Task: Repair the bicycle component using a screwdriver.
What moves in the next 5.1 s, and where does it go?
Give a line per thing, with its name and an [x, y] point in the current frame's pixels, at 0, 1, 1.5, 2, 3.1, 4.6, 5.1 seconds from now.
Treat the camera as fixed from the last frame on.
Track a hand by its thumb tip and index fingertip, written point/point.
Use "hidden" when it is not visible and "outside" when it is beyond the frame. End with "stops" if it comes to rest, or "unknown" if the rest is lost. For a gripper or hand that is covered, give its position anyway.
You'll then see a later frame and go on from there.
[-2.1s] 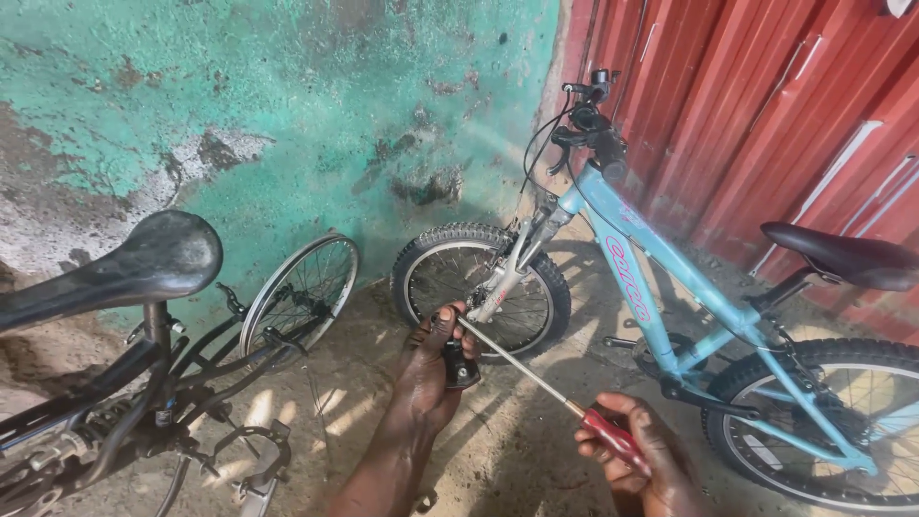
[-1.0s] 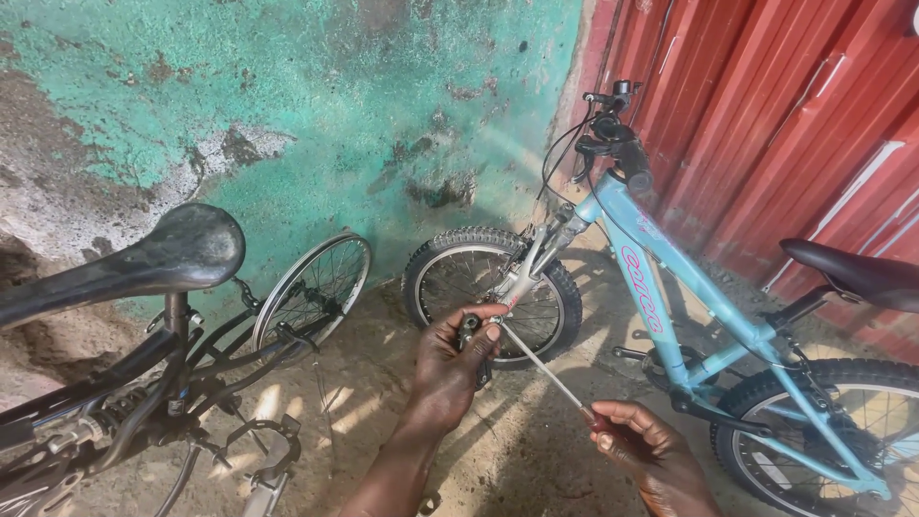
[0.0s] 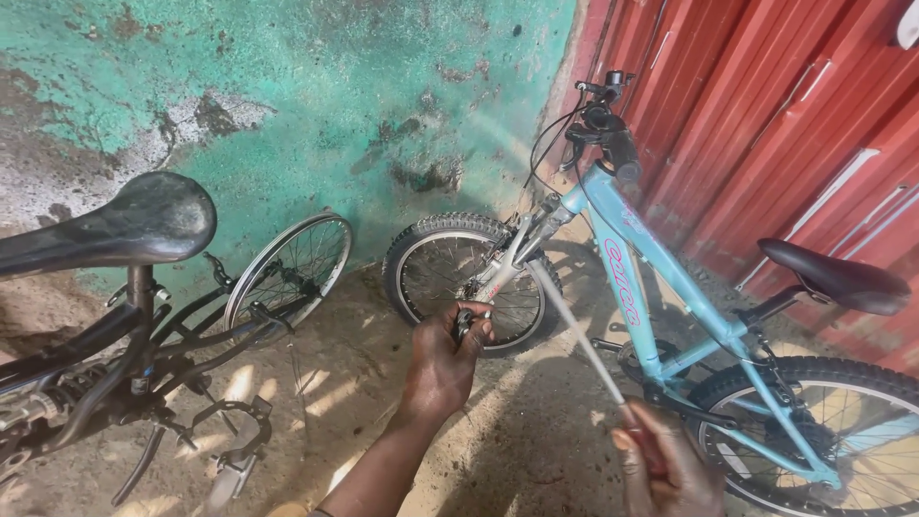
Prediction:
red-handled screwdriver: [617, 396] [594, 403] [645, 393] [607, 390] [602, 381] [586, 384] [615, 381]
red reflector with black mounting bracket: [464, 325] [464, 329] [461, 331] [475, 364] [528, 397] [526, 413] [516, 426]
left hand: [487, 321]/[491, 312] [488, 324]/[492, 314] [485, 324]/[493, 314] [487, 320]/[496, 319] [561, 407]/[560, 401] [558, 403]/[553, 414] [544, 382]/[541, 398]
right hand: [609, 433]/[618, 404] [619, 438]/[617, 403] [641, 431]/[649, 395] [612, 438]/[601, 415] [567, 406]/[564, 398] [564, 409]/[559, 391] [591, 411]/[588, 395]

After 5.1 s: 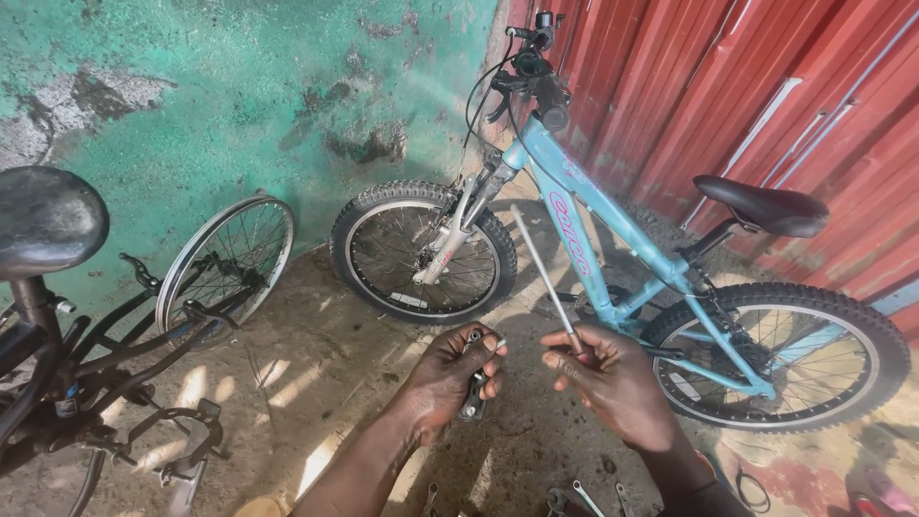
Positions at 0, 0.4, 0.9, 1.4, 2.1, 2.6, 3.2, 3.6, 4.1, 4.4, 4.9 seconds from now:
red-handled screwdriver: [569, 327] [535, 339] [541, 343] [523, 352] [531, 354] [519, 357] [584, 324] [577, 323] [576, 329] [581, 335] [567, 342]
red reflector with black mounting bracket: [475, 385] [487, 398] [477, 382] [471, 375] [482, 381] [483, 383] [503, 387] [505, 378] [507, 352] [507, 352] [501, 349]
left hand: [499, 337]/[497, 354] [512, 348]/[527, 360] [459, 321]/[496, 333] [442, 319]/[482, 322] [451, 327]/[499, 319] [451, 330]/[508, 330] [511, 352]/[512, 345] [521, 364]/[525, 352] [521, 363]/[519, 343] [518, 362]/[516, 348] [509, 354]/[517, 333]
right hand: [548, 359]/[544, 345] [513, 364]/[506, 355] [520, 374]/[520, 376] [487, 389]/[496, 381] [504, 370]/[499, 362] [511, 373]/[518, 376] [551, 341]/[546, 338] [542, 341]/[538, 341] [538, 349]/[528, 347] [535, 355]/[527, 349] [531, 355]/[517, 341]

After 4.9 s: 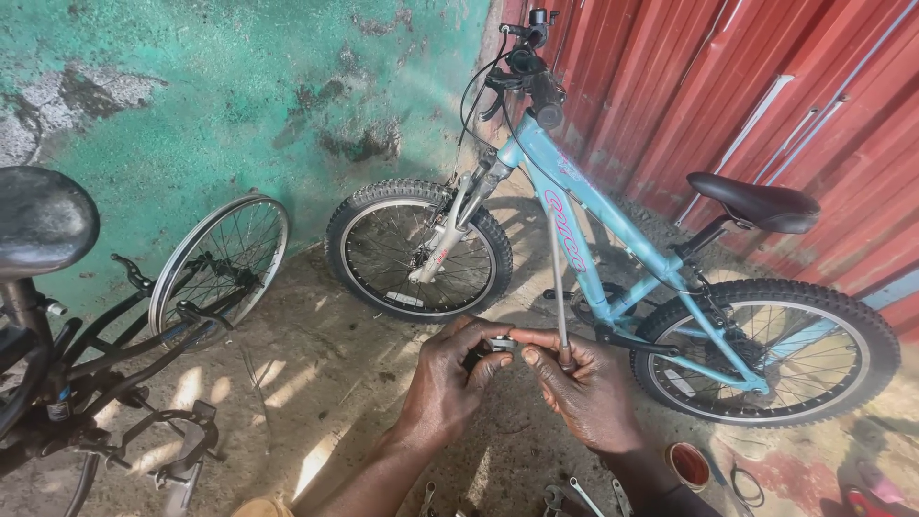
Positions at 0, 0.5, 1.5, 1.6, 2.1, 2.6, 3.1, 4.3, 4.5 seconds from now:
red-handled screwdriver: [563, 339] [521, 358] [549, 347] [532, 347] [521, 352] [512, 362] [511, 360] [578, 335] [573, 331]
red reflector with black mounting bracket: [497, 346] [471, 358] [480, 367] [481, 371] [481, 382] [485, 382] [476, 364] [515, 336] [511, 338]
left hand: [505, 351]/[513, 330] [463, 314]/[472, 313] [474, 309]/[484, 310] [479, 312]/[488, 321] [472, 315]/[487, 337] [476, 322]/[492, 338] [456, 324]/[473, 331] [493, 322]/[502, 322] [495, 326]/[494, 323]
right hand: [527, 352]/[514, 338] [475, 393]/[494, 382] [497, 363]/[507, 354] [491, 369]/[494, 351] [492, 378]/[498, 372] [494, 381]/[514, 382] [511, 381]/[512, 380] [541, 344]/[534, 335] [534, 346]/[531, 329]

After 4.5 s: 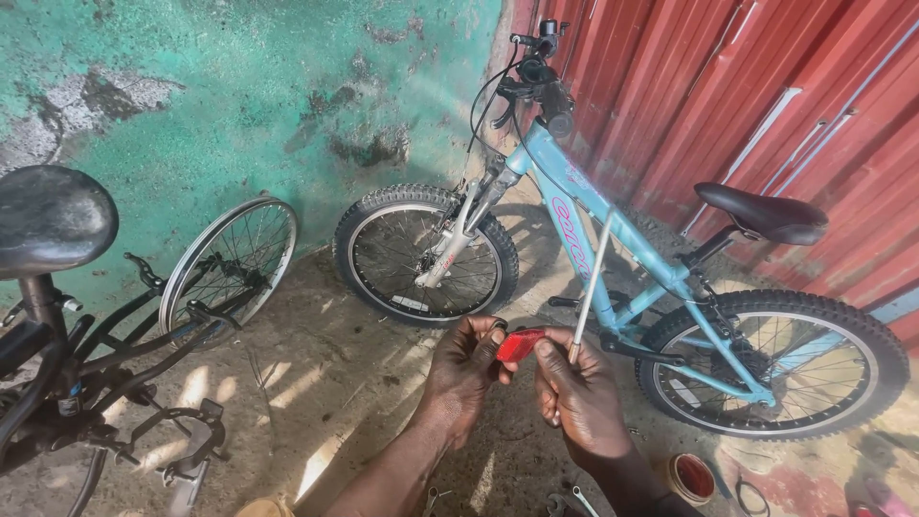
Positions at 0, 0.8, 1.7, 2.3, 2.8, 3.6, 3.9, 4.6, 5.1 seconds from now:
red reflector with black mounting bracket: [517, 343] [533, 337] [530, 344] [534, 347] [542, 355] [544, 349] [538, 350] [531, 353] [525, 354]
left hand: [500, 331]/[500, 328] [512, 343]/[510, 332] [514, 360]/[511, 340] [516, 360]/[516, 346] [519, 368]/[517, 363] [516, 355]/[524, 352] [517, 351]/[527, 357] [512, 382]/[522, 367] [509, 380]/[512, 377]
right hand: [539, 352]/[537, 335] [555, 341]/[566, 371] [554, 337]/[550, 348] [546, 345]/[551, 366] [547, 356]/[558, 375] [552, 353]/[555, 363] [542, 351]/[547, 363] [532, 351]/[545, 374] [534, 347]/[542, 376]

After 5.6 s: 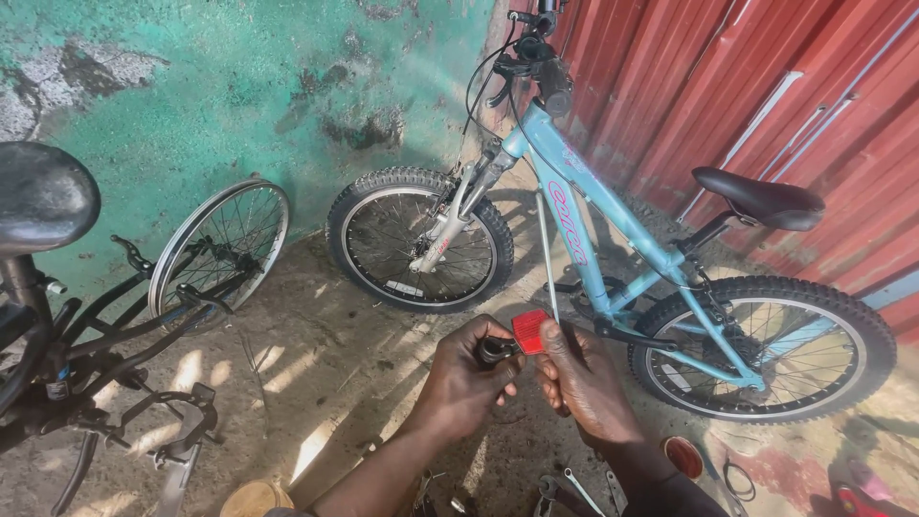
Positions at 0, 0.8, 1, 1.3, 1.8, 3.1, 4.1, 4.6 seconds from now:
red-handled screwdriver: [554, 313] [576, 317] [580, 318] [565, 333] [551, 335] [562, 323] [587, 336] [578, 335]
red reflector with black mounting bracket: [518, 337] [532, 331] [533, 326] [527, 336] [521, 338] [515, 334] [535, 356] [534, 351]
left hand: [524, 364]/[517, 352] [526, 356]/[528, 364] [523, 349]/[534, 361] [508, 342]/[513, 352] [495, 327]/[495, 342] [502, 330]/[503, 324] [526, 365]/[532, 347] [521, 366]/[528, 350]
right hand: [548, 328]/[544, 358] [541, 342]/[537, 332] [538, 338]/[541, 320] [534, 346]/[536, 328] [531, 349]/[539, 343] [540, 367]/[524, 308] [529, 385]/[540, 321] [544, 376]/[544, 343]

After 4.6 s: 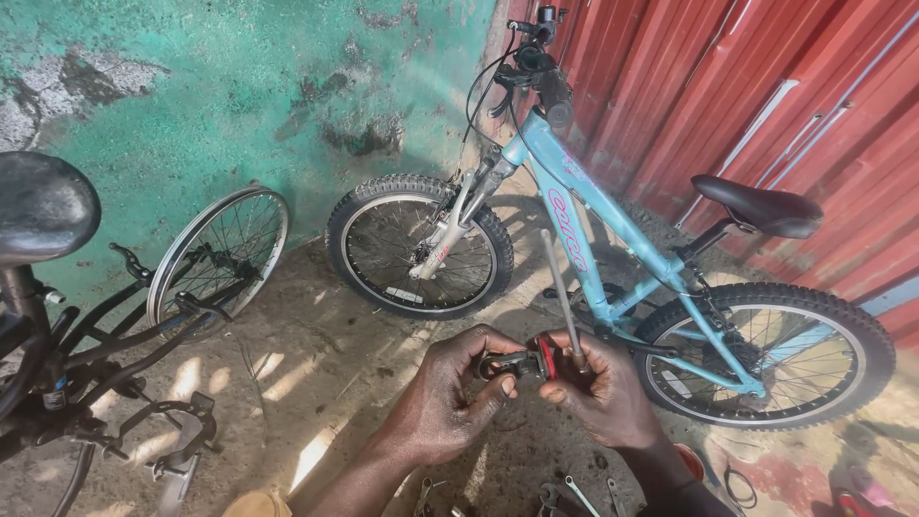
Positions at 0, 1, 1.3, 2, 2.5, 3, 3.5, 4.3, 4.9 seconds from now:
red-handled screwdriver: [574, 343] [550, 340] [563, 323] [571, 322] [579, 327] [536, 333] [536, 333] [550, 342] [566, 337]
red reflector with black mounting bracket: [530, 360] [512, 373] [491, 335] [488, 316] [493, 315] [503, 318] [509, 318] [512, 314] [520, 322]
small silver screw: hidden hidden [550, 346] [543, 342] [543, 340] [499, 341] [501, 336] [513, 339] [522, 336]
left hand: [516, 376]/[524, 360] [512, 354]/[499, 368] [472, 326]/[465, 337] [466, 315]/[464, 319] [475, 326]/[473, 324] [479, 323]/[481, 334] [489, 323]/[488, 335] [501, 331]/[501, 327] [517, 344]/[515, 334]
right hand: [540, 385]/[540, 351] [529, 365]/[537, 373] [562, 340]/[547, 332] [550, 342]/[536, 335] [548, 346]/[545, 337] [501, 346]/[507, 343] [507, 341]/[512, 338] [524, 347]/[520, 332] [542, 340]/[532, 371]

